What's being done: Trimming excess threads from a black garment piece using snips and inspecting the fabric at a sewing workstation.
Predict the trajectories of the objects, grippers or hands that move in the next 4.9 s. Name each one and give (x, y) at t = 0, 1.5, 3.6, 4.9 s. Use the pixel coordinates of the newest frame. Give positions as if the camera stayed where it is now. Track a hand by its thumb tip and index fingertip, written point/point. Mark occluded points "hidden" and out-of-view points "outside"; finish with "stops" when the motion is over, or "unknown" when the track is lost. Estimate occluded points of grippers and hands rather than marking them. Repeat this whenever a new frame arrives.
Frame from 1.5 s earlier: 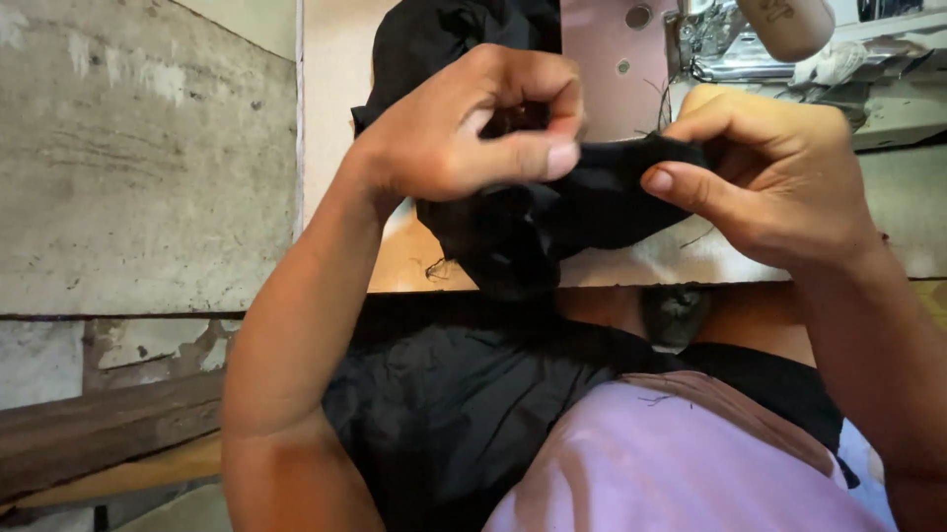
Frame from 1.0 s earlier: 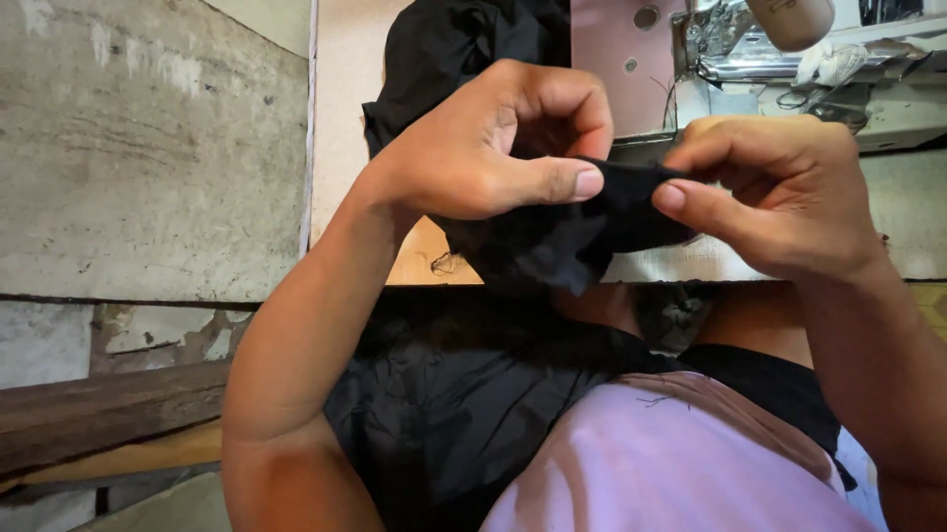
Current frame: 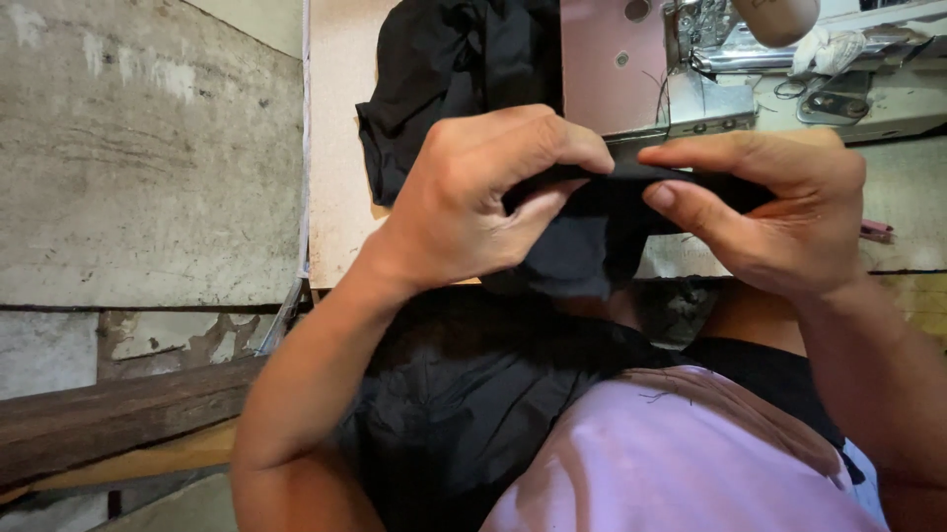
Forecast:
black garment: (562, 233) (546, 241) (561, 128) (532, 139)
left hand: (574, 167)/(596, 164) (610, 192)/(596, 203) outside (442, 173)/(448, 166)
right hand: (647, 185)/(653, 155) (662, 204)/(665, 196) (683, 165)/(737, 213) (698, 194)/(684, 213)

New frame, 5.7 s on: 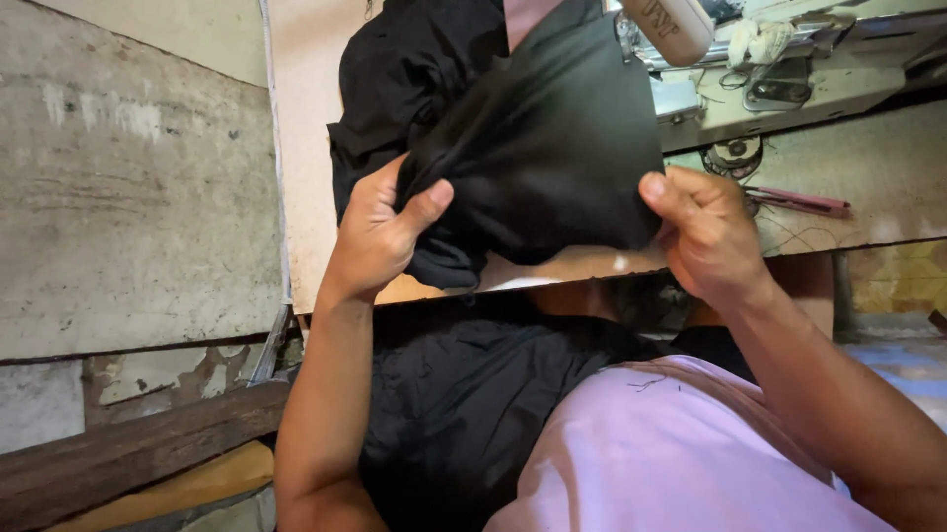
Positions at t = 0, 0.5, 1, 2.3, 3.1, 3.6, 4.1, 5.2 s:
left hand: (444, 185)/(451, 180) (443, 200)/(460, 178) (475, 218)/(482, 197) (331, 103)/(277, 81) (348, 41)/(344, 84) (485, 220)/(488, 209) (451, 185)/(462, 193) (482, 207)/(487, 205)
right hand: (667, 180)/(664, 208) (659, 169)/(647, 189) (661, 182)/(643, 170) (673, 152)/(694, 197) (637, 170)/(650, 190) (655, 169)/(638, 184) (659, 160)/(647, 147) (658, 182)/(621, 178)

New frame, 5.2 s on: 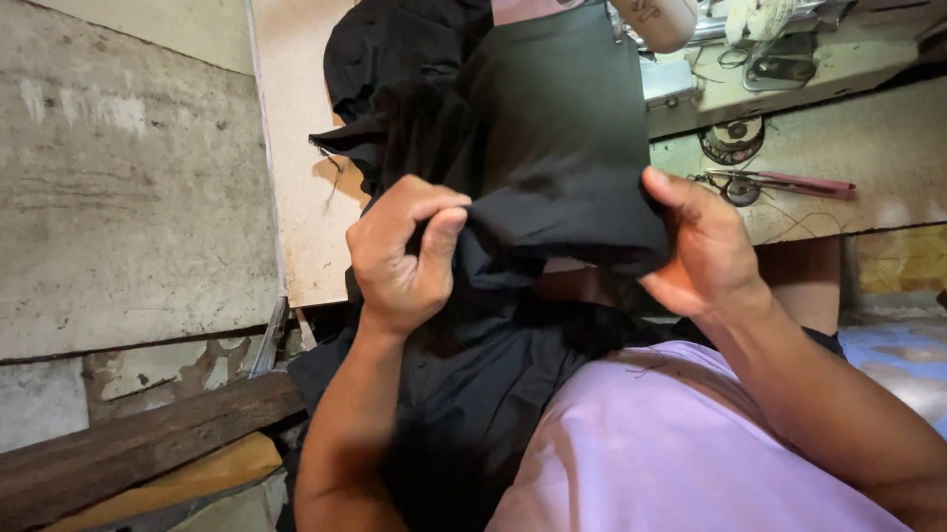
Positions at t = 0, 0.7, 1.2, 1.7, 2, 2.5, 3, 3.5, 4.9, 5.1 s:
black garment: (488, 148) (497, 136) (501, 123) (491, 119) (466, 109) (462, 107) (455, 107) (476, 108) (480, 145) (495, 143)
left hand: (459, 204)/(466, 201) (427, 195)/(453, 144) (404, 79)/(435, 26) (405, 102)/(429, 42) (584, 156)/(621, 121) (591, 148)/(627, 98) (602, 127)/(621, 77) (481, 181)/(474, 143) (420, 148)/(429, 148) (400, 122)/(415, 83)
right hand: (648, 169)/(610, 166) (646, 147)/(603, 140) (660, 151)/(647, 158) (644, 171)/(628, 147) (644, 183)/(627, 165) (634, 211)/(624, 234) (634, 153)/(626, 185) (636, 123)/(641, 161) (600, 214)/(593, 225) (612, 235)/(610, 229)

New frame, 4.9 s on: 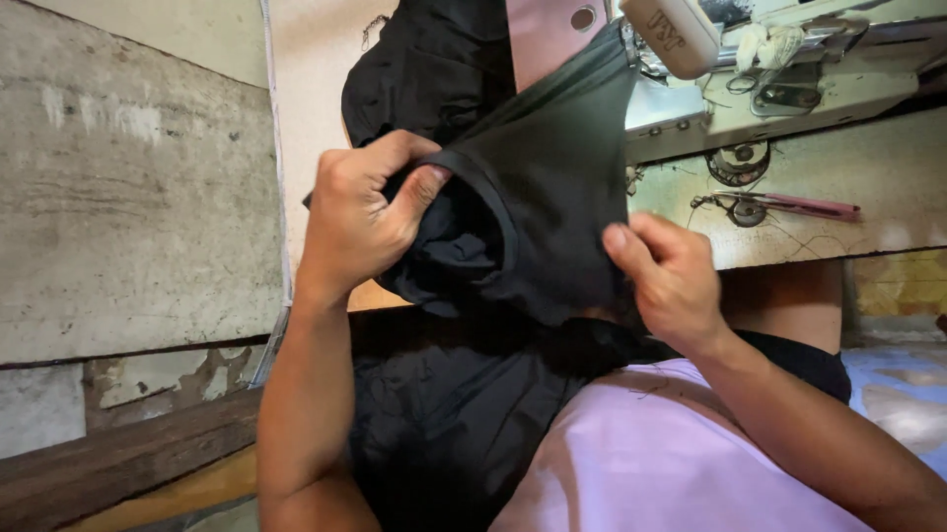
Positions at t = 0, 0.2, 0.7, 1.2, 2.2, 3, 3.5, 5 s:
black garment: (496, 163) (511, 161) (481, 149) (477, 143) (471, 143) (474, 117) (462, 119) (493, 140)
left hand: (441, 165)/(449, 164) (423, 139)/(438, 103) (562, 164)/(595, 144) (587, 157)/(602, 140) (589, 145)/(604, 128) (594, 145)/(602, 107) (569, 96)/(591, 52) (527, 246)/(526, 241)
right hand: (610, 232)/(603, 243) (622, 253)/(619, 247) (642, 254)/(648, 265) (647, 255)/(645, 258) (654, 231)/(664, 244) (657, 209)/(659, 206) (654, 171)/(654, 167) (641, 181)/(641, 164)

